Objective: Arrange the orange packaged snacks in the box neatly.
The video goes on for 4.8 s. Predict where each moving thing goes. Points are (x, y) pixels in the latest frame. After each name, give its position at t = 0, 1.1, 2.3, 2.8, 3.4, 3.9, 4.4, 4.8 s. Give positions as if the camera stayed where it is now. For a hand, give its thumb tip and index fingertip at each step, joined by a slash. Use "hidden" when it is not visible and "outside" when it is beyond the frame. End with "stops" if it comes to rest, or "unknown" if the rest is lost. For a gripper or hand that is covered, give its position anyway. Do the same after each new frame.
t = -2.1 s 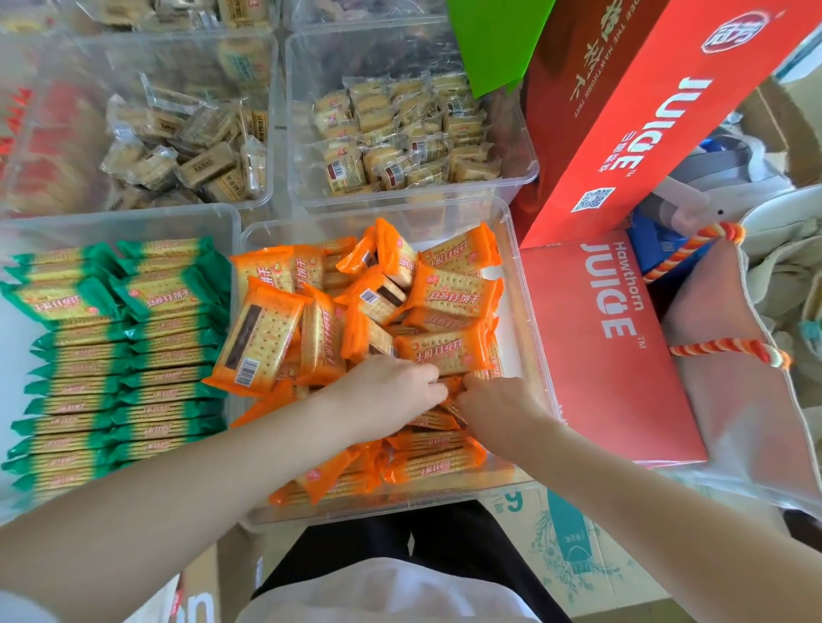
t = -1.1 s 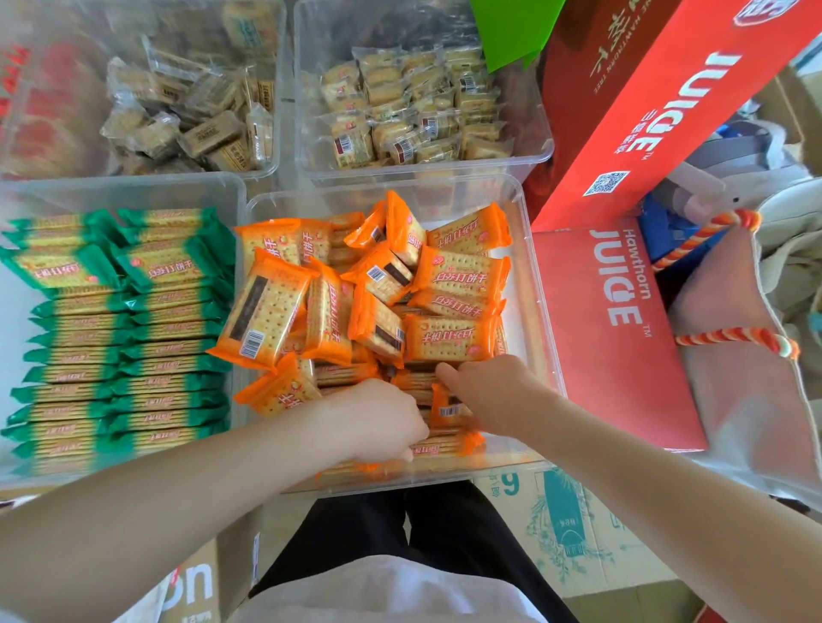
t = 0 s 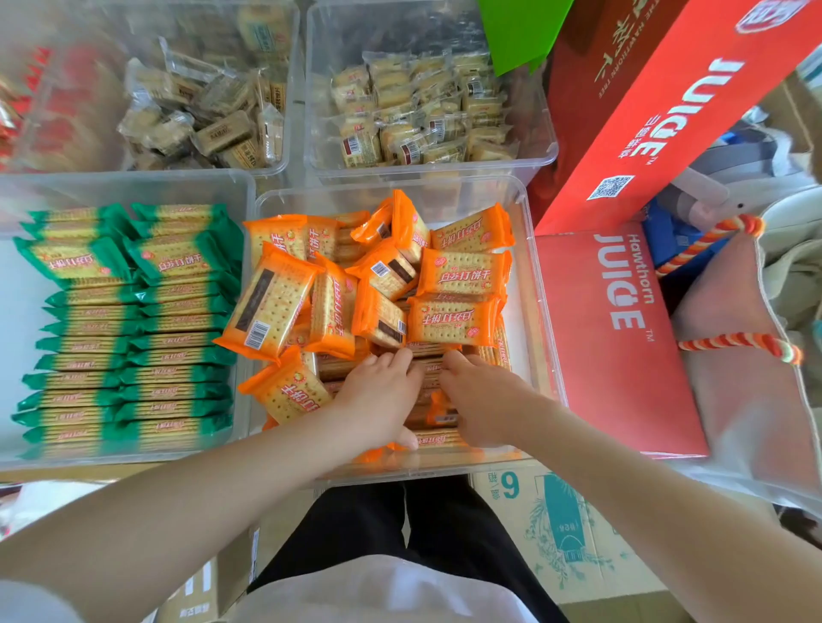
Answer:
orange cracker packet: (444, 406) (454, 373) (433, 403) (427, 394) (438, 410) stops
left hand: (423, 432)/(421, 353) (422, 423)/(420, 372) (415, 360)/(427, 332) (422, 349)/(416, 322) (414, 360)/(412, 339) (424, 373)/(425, 341) (418, 344)/(418, 323) (412, 338)/(418, 305)
right hand: (456, 412)/(440, 382) (454, 366)/(452, 347) (448, 413)/(465, 403) (454, 392)/(467, 394) (461, 410)/(461, 414) (445, 437)/(452, 404) (449, 415)/(455, 368) (444, 336)/(456, 287)

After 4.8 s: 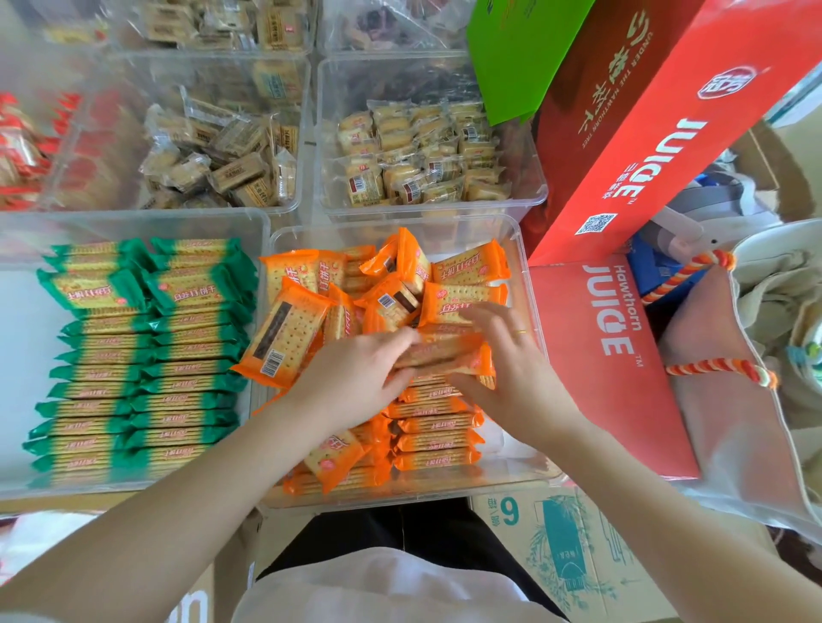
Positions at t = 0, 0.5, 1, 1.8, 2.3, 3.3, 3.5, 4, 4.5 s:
orange cracker packet: (386, 341) (386, 341) (386, 341) (386, 341) (386, 341) (446, 375) (462, 348) (451, 388) (437, 394)
orange cracker packet: (462, 303) (462, 303) (462, 303) (451, 314) (440, 410) hidden hidden hidden hidden
orange cracker packet: (450, 342) (448, 352) (441, 409) (439, 411) hidden hidden hidden hidden hidden
orange cracker packet: hidden hidden (458, 341) (458, 341) (458, 341) (458, 341) (458, 341) (458, 341) (445, 329)
orange cracker packet: (329, 452) (329, 452) (329, 452) (329, 452) (324, 445) (371, 432) (412, 409) (398, 404) hidden
left hand: (418, 367)/(423, 335) (439, 456)/(436, 430) (430, 410)/(426, 392) (446, 437)/(451, 421) (377, 405)/(367, 385) (379, 453)/(371, 386) (423, 420)/(411, 373) (428, 403)/(412, 390) (434, 397)/(439, 361)
right hand: (448, 365)/(458, 319) (460, 371)/(442, 338) (452, 429)/(444, 421) (473, 325)/(456, 303) (440, 417)/(430, 412) (445, 361)/(459, 379) (477, 330)/(466, 329) (464, 358)/(447, 366) (454, 337)/(445, 311)

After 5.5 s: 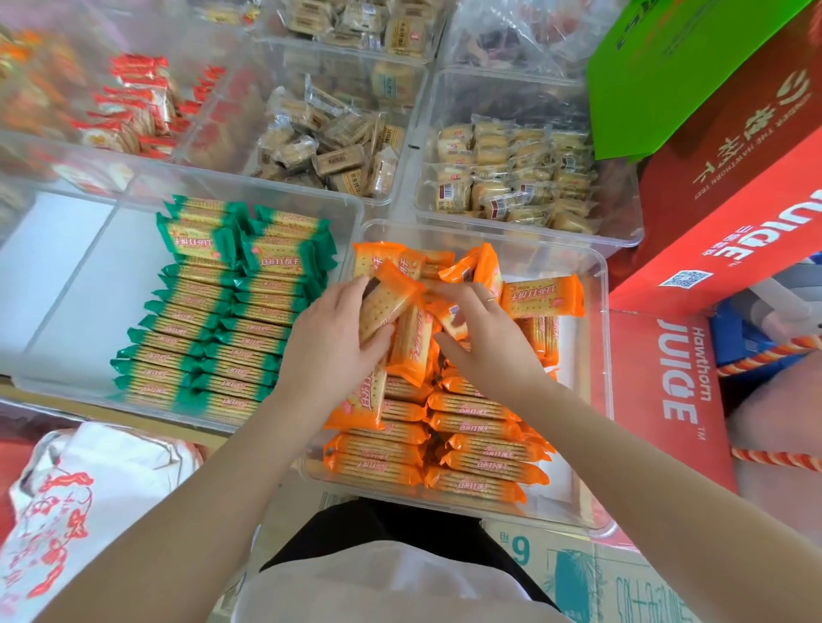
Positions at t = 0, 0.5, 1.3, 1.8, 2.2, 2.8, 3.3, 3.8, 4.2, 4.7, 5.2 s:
orange cracker packet: (384, 303) (450, 341) (484, 361) (484, 361) hidden hidden hidden hidden hidden hidden hidden
orange cracker packet: (414, 342) (419, 340) (426, 338) (407, 320) (479, 330) (495, 362) (492, 356) stops
orange cracker packet: (460, 311) (460, 311) (460, 311) (460, 311) (460, 311) (460, 311) (498, 303) (485, 334) (496, 335) stops
orange cracker packet: (487, 271) (487, 271) (487, 271) (487, 271) (487, 271) (521, 289) (526, 284) (526, 284) (521, 300) (560, 246) (500, 289)
orange cracker packet: (459, 266) (459, 266) (459, 266) (459, 266) (459, 266) (459, 266) (459, 266) (470, 280) (473, 292) (499, 282) (487, 317)
left hand: (391, 319)/(364, 265) (445, 309)/(469, 315) (430, 351)/(423, 285) (399, 319)/(393, 285) (465, 319)/(473, 311) (502, 361)/(474, 359) (458, 346)/(494, 336) (455, 284)/(457, 255) (472, 274)/(485, 243) (484, 283)/(487, 266) (464, 334)/(471, 321)
right hand: (436, 330)/(430, 288) (463, 371)/(455, 304) (493, 323)/(490, 304) (474, 345)/(482, 315) (498, 386)/(487, 374) (524, 298)/(515, 291) (503, 305)/(507, 301) (490, 324)/(487, 327) (530, 290)/(532, 269) (572, 258)/(573, 238) (490, 298)/(482, 289)

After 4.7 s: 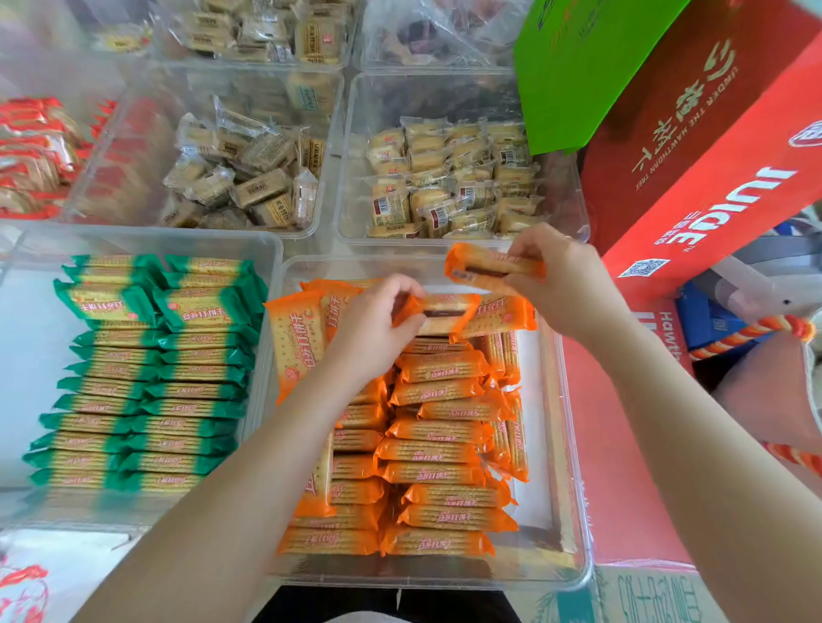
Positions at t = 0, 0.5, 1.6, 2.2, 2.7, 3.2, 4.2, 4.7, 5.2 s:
orange cracker packet: (493, 268) (440, 319) (438, 314) (434, 328) (431, 340) hidden hidden hidden hidden
orange cracker packet: (437, 312) (434, 348) (441, 341) (437, 350) (433, 359) hidden hidden hidden hidden
orange cracker packet: (496, 315) (496, 315) (484, 287) (426, 313) (429, 320) (429, 320) hidden hidden hidden
orange cracker packet: (317, 478) (317, 478) (317, 478) (317, 478) (291, 478) (356, 413) (444, 298) (444, 308) (444, 319)
orange cracker packet: (298, 338) (298, 338) (298, 338) (304, 344) (252, 344) (274, 358) (444, 285) (447, 291) (449, 302)
left hand: (422, 314)/(423, 294) (413, 368)/(419, 352) (420, 364)/(435, 333) (332, 343)/(282, 293) (258, 332)/(269, 306) (293, 335)/(304, 310) (416, 309)/(439, 279) (432, 301)/(427, 283) (411, 308)/(420, 285)
right hand: (513, 274)/(512, 251) (436, 324)/(427, 314) (480, 279)/(501, 263) (416, 316)/(407, 309) (375, 429)/(304, 430) (392, 415)/(369, 374) (490, 310)/(479, 295) (460, 277)/(472, 284) (475, 300)/(473, 316)

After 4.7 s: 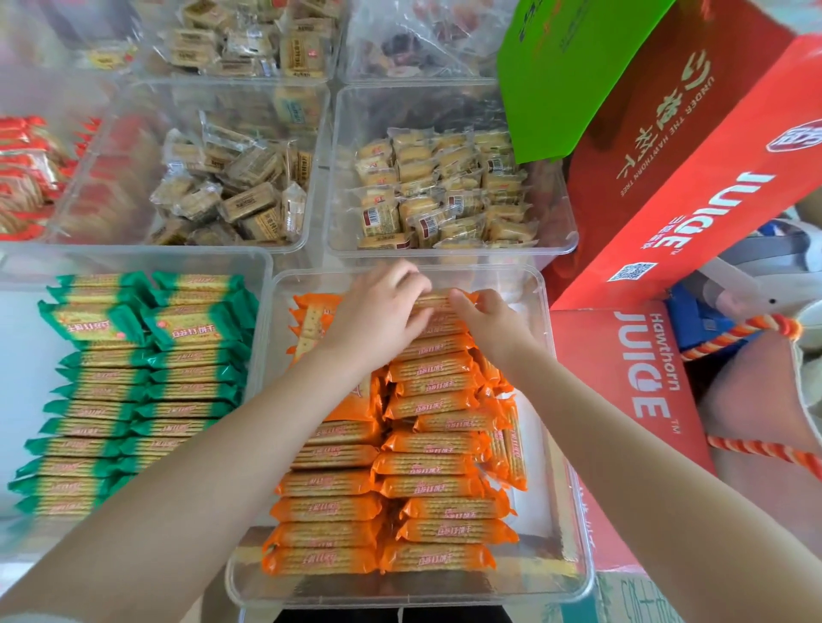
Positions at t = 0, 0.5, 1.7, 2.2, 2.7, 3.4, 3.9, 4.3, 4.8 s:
orange cracker packet: (439, 302) (442, 312) (433, 318) stops
orange cracker packet: (316, 328) (316, 328) (316, 328) (316, 328) (316, 328) (316, 328) (344, 346) (384, 358) (495, 367)
orange cracker packet: (353, 396) (353, 396) (353, 396) (353, 396) (353, 396) (351, 415) (354, 433) (431, 414) (561, 381)
left hand: (425, 312)/(419, 294) (404, 319)/(413, 296) (394, 504)/(401, 413) (400, 495)/(403, 416) (388, 551)/(411, 456) (365, 400)/(335, 337) (344, 368)/(320, 307) (385, 368)/(385, 333) (491, 388)/(501, 393)
right hand: (452, 287)/(464, 293) (468, 309)/(467, 324) (489, 407)/(476, 406) (460, 425)/(460, 401) (459, 477)/(446, 472) (459, 368)/(471, 333) (387, 415)/(347, 387) (449, 413)/(457, 382) (563, 389)/(584, 389)

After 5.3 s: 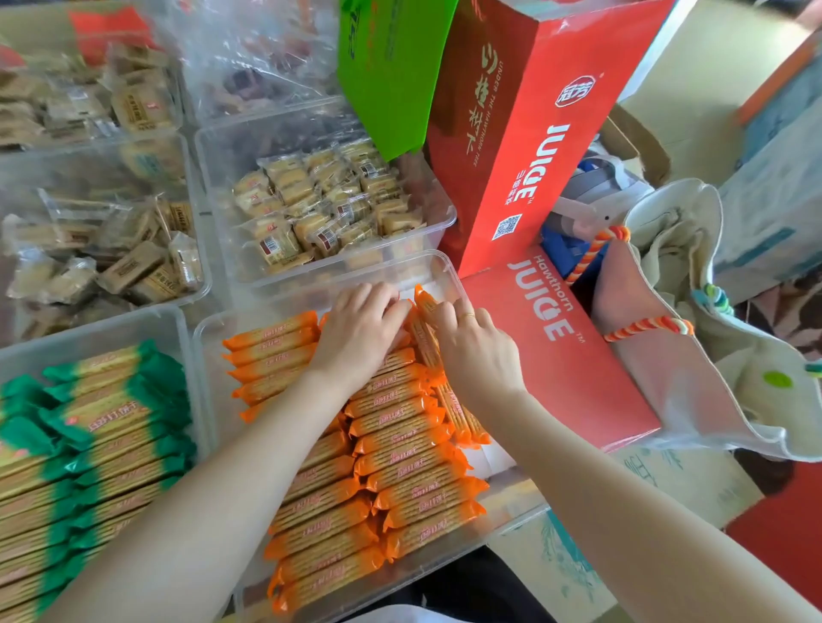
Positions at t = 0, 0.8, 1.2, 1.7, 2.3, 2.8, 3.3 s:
orange cracker packet: (401, 337) (408, 348) (477, 373) (454, 383) (453, 390) (458, 384) (458, 384)
left hand: (396, 330)/(397, 311) (405, 353)/(404, 311) (391, 353)/(361, 297) (425, 444)/(402, 360) (423, 472)/(370, 363) (387, 555)/(318, 444) (372, 528)/(333, 452)
right hand: (454, 330)/(453, 321) (419, 348)/(437, 337) (487, 395)/(469, 334) (466, 412)/(461, 352) (480, 427)/(447, 382) (416, 541)/(376, 426) (427, 529)/(394, 441)

